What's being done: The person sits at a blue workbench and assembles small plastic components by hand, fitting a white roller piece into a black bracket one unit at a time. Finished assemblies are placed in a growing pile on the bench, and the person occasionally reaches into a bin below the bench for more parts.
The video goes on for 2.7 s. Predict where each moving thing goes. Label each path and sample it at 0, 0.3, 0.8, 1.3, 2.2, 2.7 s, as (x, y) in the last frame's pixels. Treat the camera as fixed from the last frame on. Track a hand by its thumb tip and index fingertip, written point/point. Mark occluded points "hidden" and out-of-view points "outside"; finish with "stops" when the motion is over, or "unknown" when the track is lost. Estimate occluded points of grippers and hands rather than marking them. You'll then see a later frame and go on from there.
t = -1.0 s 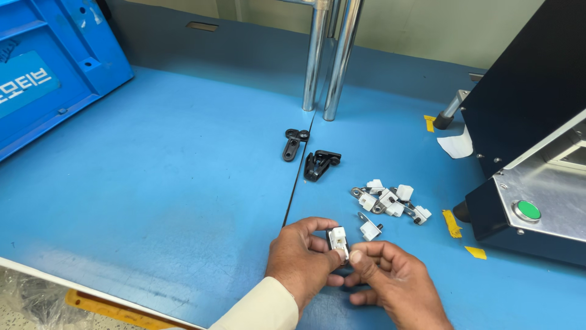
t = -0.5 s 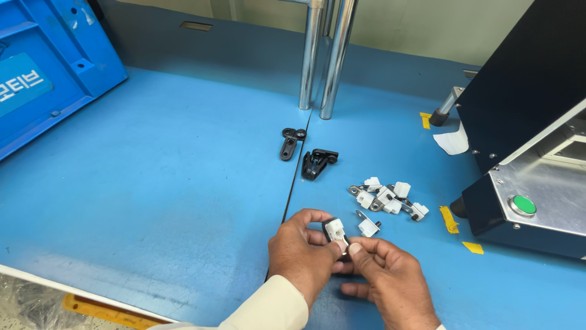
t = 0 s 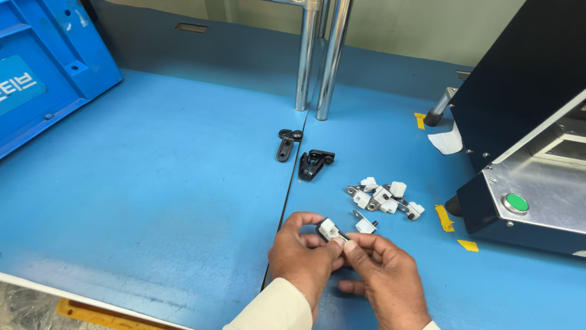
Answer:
black plastic bracket: (330, 236) (333, 239) (351, 246) (348, 239) (336, 237) (336, 243)
white roller piece with metal tab: (331, 232) (341, 240) (355, 237) (350, 232) (342, 237) (342, 241)
left hand: (340, 241)/(325, 223) (349, 236)/(329, 231) (351, 227)/(352, 243) (346, 227)/(343, 237) (344, 236)/(329, 236) (339, 242)/(329, 243)
right hand: (351, 241)/(345, 242) (358, 239)/(353, 241) (369, 233)/(361, 244) (361, 235)/(353, 241) (352, 241)/(350, 247) (350, 242)/(347, 252)

